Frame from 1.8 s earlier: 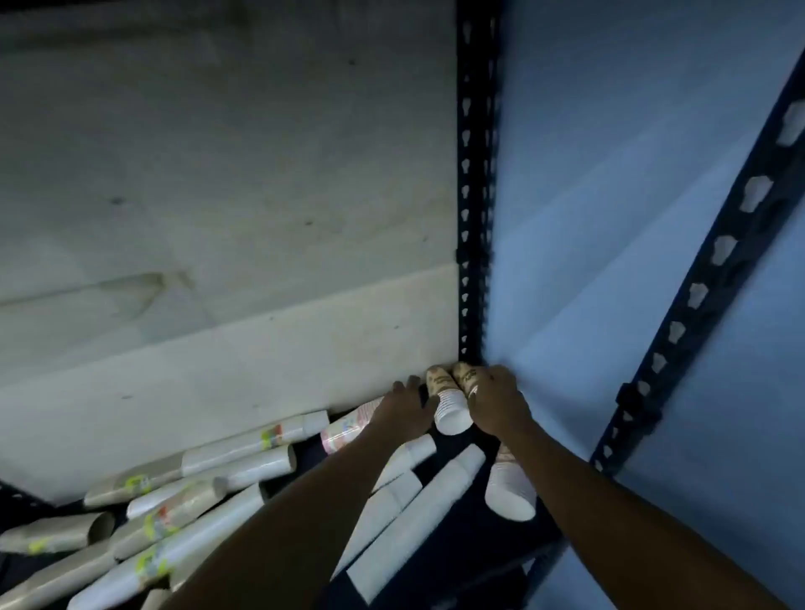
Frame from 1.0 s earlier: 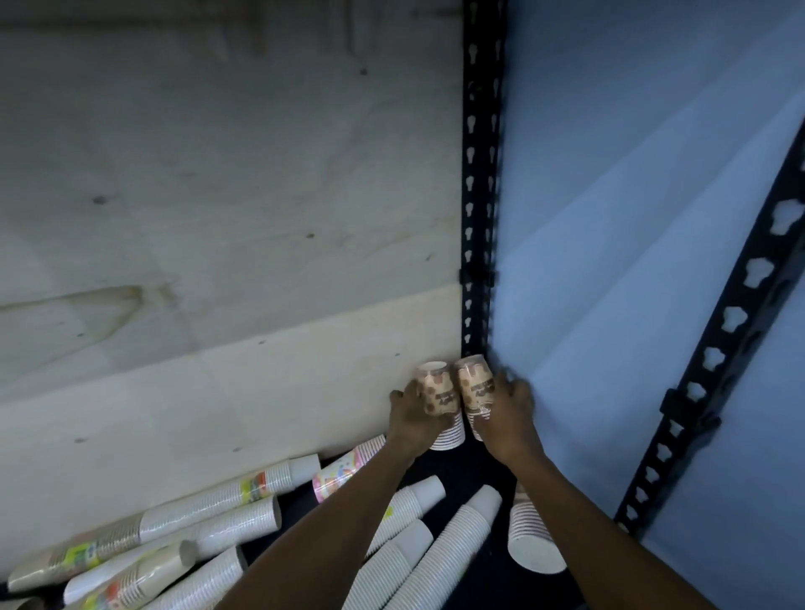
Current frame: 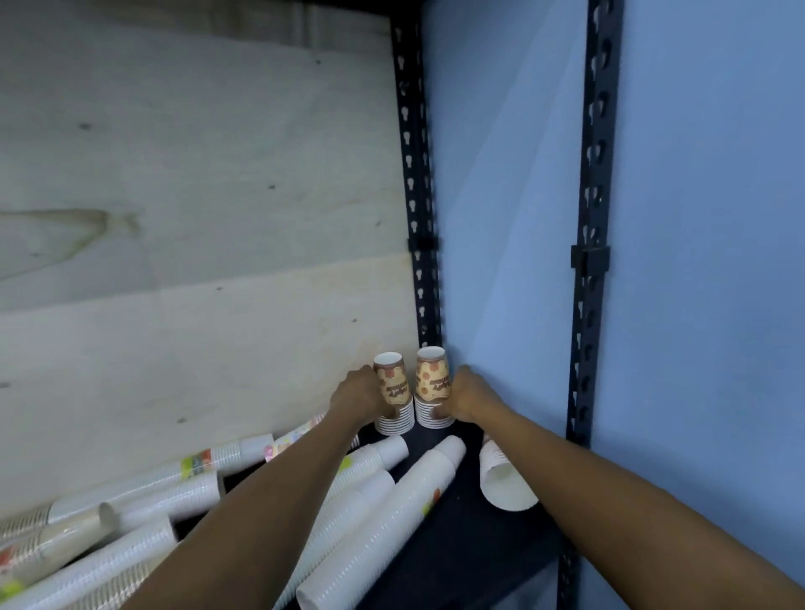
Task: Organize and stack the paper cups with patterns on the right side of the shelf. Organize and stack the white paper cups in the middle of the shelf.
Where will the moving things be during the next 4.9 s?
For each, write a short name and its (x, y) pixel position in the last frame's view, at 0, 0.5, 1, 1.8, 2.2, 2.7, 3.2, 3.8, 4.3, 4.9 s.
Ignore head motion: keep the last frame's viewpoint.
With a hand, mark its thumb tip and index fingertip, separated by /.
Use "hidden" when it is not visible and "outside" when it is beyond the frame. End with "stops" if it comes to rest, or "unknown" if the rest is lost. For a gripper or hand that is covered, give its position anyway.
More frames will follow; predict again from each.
brown patterned paper cup stack: (392, 392) (377, 408) stops
pink patterned paper cup stack: (299, 436) (299, 436) (323, 437) (335, 428) (381, 393) (415, 409) stops
pink patterned paper cup stack: (506, 472) (506, 472) (491, 469) (493, 443) (482, 386) (475, 400) (482, 407) (484, 405) (483, 417) (483, 417)
tall white cup stack: (358, 468) (358, 468) (358, 468) (358, 468) (358, 468) (358, 468) (358, 468) (358, 468) (318, 485) (312, 474)
tall white cup stack: (384, 524) (384, 524) (384, 524) (384, 524) (384, 524) (384, 524) (384, 524) (384, 524) (378, 532) (395, 511)
left hand: (400, 413)/(376, 385) (358, 424)/(337, 390) (306, 458)/(307, 405) (324, 436)/(324, 406) (384, 377)/(360, 339) (420, 394)/(404, 361) (425, 396)/(410, 363) (364, 446)/(355, 428) (323, 495)/(323, 462) (315, 477)/(310, 444)
right hand: (430, 415)/(457, 381) (437, 395)/(463, 365) (463, 453)/(491, 423) (472, 454)/(506, 422) (468, 426)/(500, 372) (474, 437)/(498, 382) (471, 448)/(503, 400) (461, 445)/(489, 431) (394, 476)/(452, 450) (408, 473)/(447, 442)

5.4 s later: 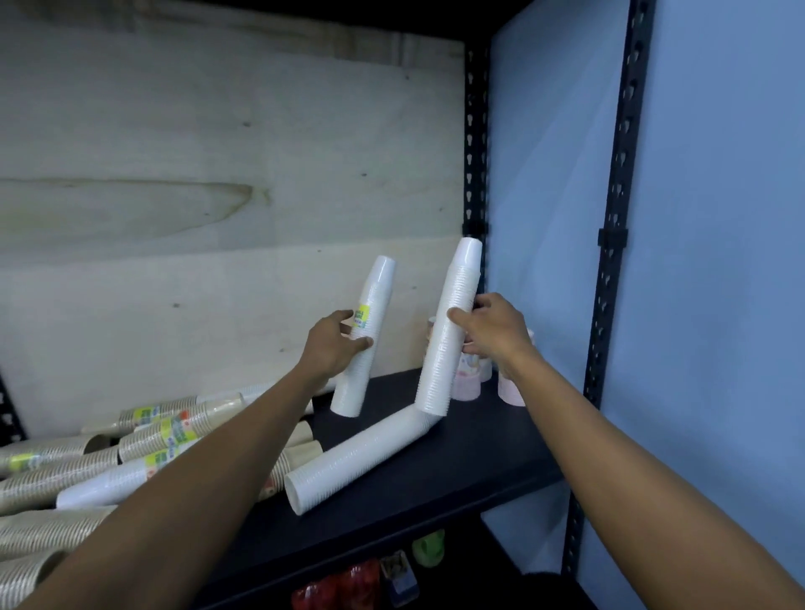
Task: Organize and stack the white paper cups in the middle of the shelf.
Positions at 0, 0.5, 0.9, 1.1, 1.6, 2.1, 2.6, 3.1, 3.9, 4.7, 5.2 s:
tall white cup stack: (449, 327) (401, 323) (399, 327) (399, 327) (401, 329) (399, 322) stops
tall white cup stack: (362, 458) (362, 458) (362, 458) (362, 458) (362, 458) (362, 458) (359, 450) (368, 441) (374, 429) (408, 362) (411, 348)
tall white cup stack: (145, 469) (145, 469) (145, 469) (145, 469) (145, 469) (145, 469) (145, 469) (207, 445) (214, 438) (282, 346) (342, 355)
left hand: (371, 340)/(352, 313) (365, 340)/(350, 326) (371, 341)/(350, 326) (369, 340)/(349, 325) (366, 345)/(337, 328) (337, 362)/(322, 349) (261, 428)/(257, 413) (214, 444)/(235, 421) (229, 446)/(234, 410) (277, 367)/(317, 350) (330, 372)/(360, 376)
right hand: (452, 312)/(468, 303) (399, 322)/(412, 304) (395, 330)/(410, 312) (394, 333)/(410, 319) (398, 341)/(422, 324) (405, 377)/(420, 387) (384, 417)/(391, 425) (370, 412)/(384, 416) (366, 405)/(384, 397) (407, 374)/(422, 344) (408, 366)/(422, 327)

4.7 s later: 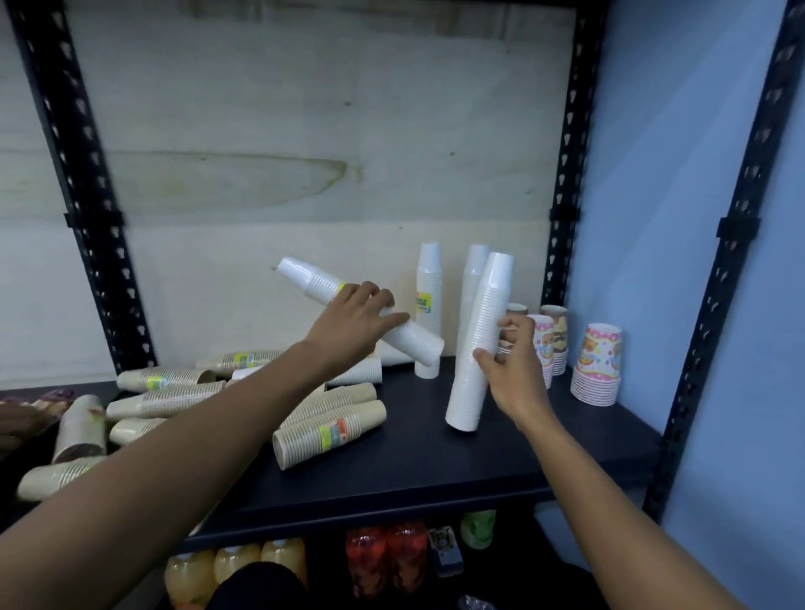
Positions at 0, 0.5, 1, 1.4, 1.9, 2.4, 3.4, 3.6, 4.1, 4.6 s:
tall white cup stack: (479, 342) (482, 329) (487, 326) (485, 328) (482, 321) stops
tall white cup stack: (361, 312) (414, 329) (451, 329) stops
tall white cup stack: (352, 371) (352, 371) (352, 371) (352, 371) (352, 371) (352, 371) (309, 369) (305, 362) (295, 324) (314, 313)
tall white cup stack: (384, 356) (384, 356) (384, 356) (384, 356) (384, 356) (384, 356) (347, 351) (348, 345) (323, 330) (370, 297)
left hand: (355, 331)/(392, 320) (402, 342)/(429, 351) (441, 346)/(459, 357) (434, 351)/(461, 360) (358, 358)/(383, 332) (302, 375)/(308, 356) (335, 375)/(335, 355) (330, 365)/(334, 342) (307, 337)/(305, 312) (314, 328)/(326, 293)
right hand: (477, 353)/(496, 325) (478, 347)/(496, 310) (482, 344)/(506, 311) (478, 345)/(502, 319) (478, 318)/(490, 305) (374, 347)/(379, 341) (388, 353)/(387, 338) (383, 357)/(383, 333) (351, 310)/(352, 298) (373, 264)/(384, 238)

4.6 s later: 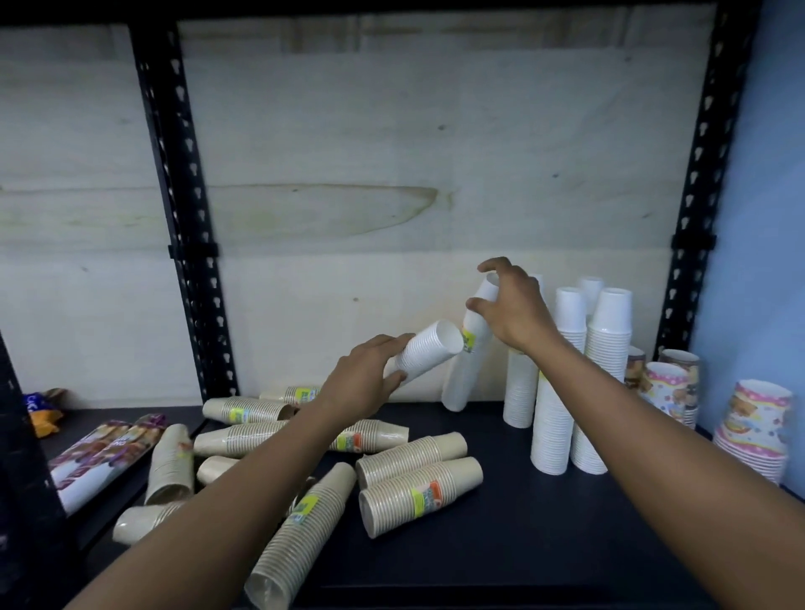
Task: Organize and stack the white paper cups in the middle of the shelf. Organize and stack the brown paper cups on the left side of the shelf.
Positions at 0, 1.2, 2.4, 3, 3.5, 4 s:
tall white cup stack: (409, 358) (444, 326) (460, 345) stops
tall white cup stack: (472, 342) (495, 360) (491, 367) (500, 367) stops
left hand: (403, 371)/(417, 332) (451, 369)/(438, 320) (464, 389)/(438, 353) (433, 425)/(423, 401) (409, 454)/(407, 429) (405, 468)/(405, 438)
right hand: (469, 301)/(481, 272) (479, 304)/(491, 274) (475, 312)/(495, 283) (471, 288)/(484, 268) (449, 448)/(451, 419) (456, 503)/(447, 461)

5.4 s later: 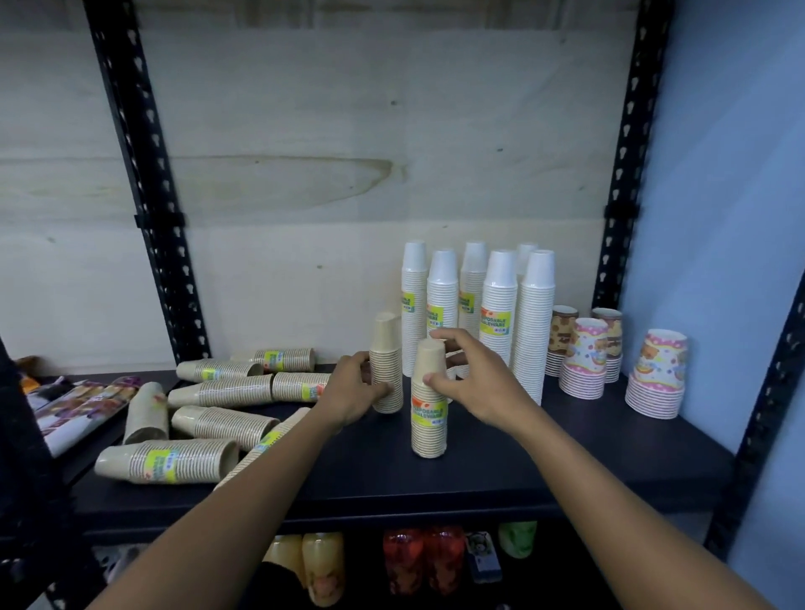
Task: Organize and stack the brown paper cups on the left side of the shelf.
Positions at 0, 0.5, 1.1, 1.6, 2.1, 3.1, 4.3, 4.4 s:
short brown paper cup stack: (264, 447) (264, 447) (264, 447) (264, 447) (264, 464) (257, 371) (329, 344) (325, 344)
short brown paper cup stack: (306, 386) (306, 386) (306, 386) (306, 386) (302, 390) (315, 297) (365, 339) (363, 339)
left hand: (390, 389)/(380, 364) (391, 393)/(379, 366) (342, 382)/(323, 355) (276, 425)/(269, 413) (295, 457)/(279, 426) (280, 382)/(252, 332) (349, 370)/(330, 340) (344, 367)/(323, 335)
right hand: (426, 377)/(432, 333) (424, 383)/(435, 349) (422, 340)/(432, 314) (333, 366)/(338, 342) (320, 398)/(309, 360) (323, 282)/(330, 263) (357, 329)/(373, 310) (352, 319)/(371, 299)

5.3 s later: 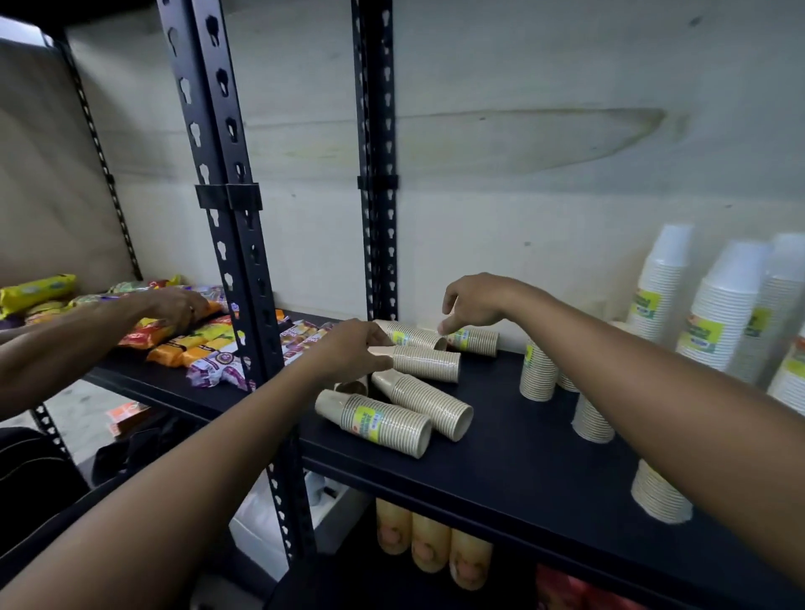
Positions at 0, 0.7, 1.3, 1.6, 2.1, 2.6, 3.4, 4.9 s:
short brown paper cup stack: (374, 421) (379, 421) (452, 351) (486, 332) (533, 370) (536, 372) (532, 386) (532, 386)
short brown paper cup stack: (423, 402) (424, 403) (541, 382) (579, 377) (580, 408) stops
short brown paper cup stack: (351, 377) (351, 377) (351, 377) (351, 377) (351, 377) (351, 377) (351, 377) (367, 324)
short brown paper cup stack: (415, 362) (415, 362) (415, 362) (415, 362) (415, 362) (415, 362) (415, 362) (446, 308)
left hand: (394, 361)/(391, 343) (355, 429)/(378, 397) (443, 358)/(445, 301) (499, 331)/(485, 276) (549, 369)/(530, 326) (544, 373)/(528, 325) (377, 328)/(366, 322) (379, 336)/(344, 294)
right hand: (437, 332)/(452, 314) (408, 398)/(428, 390) (530, 384)/(549, 348) (565, 392)/(598, 355) (571, 420)/(607, 385) (563, 416)/(630, 367) (454, 293)/(461, 274) (432, 317)/(445, 252)

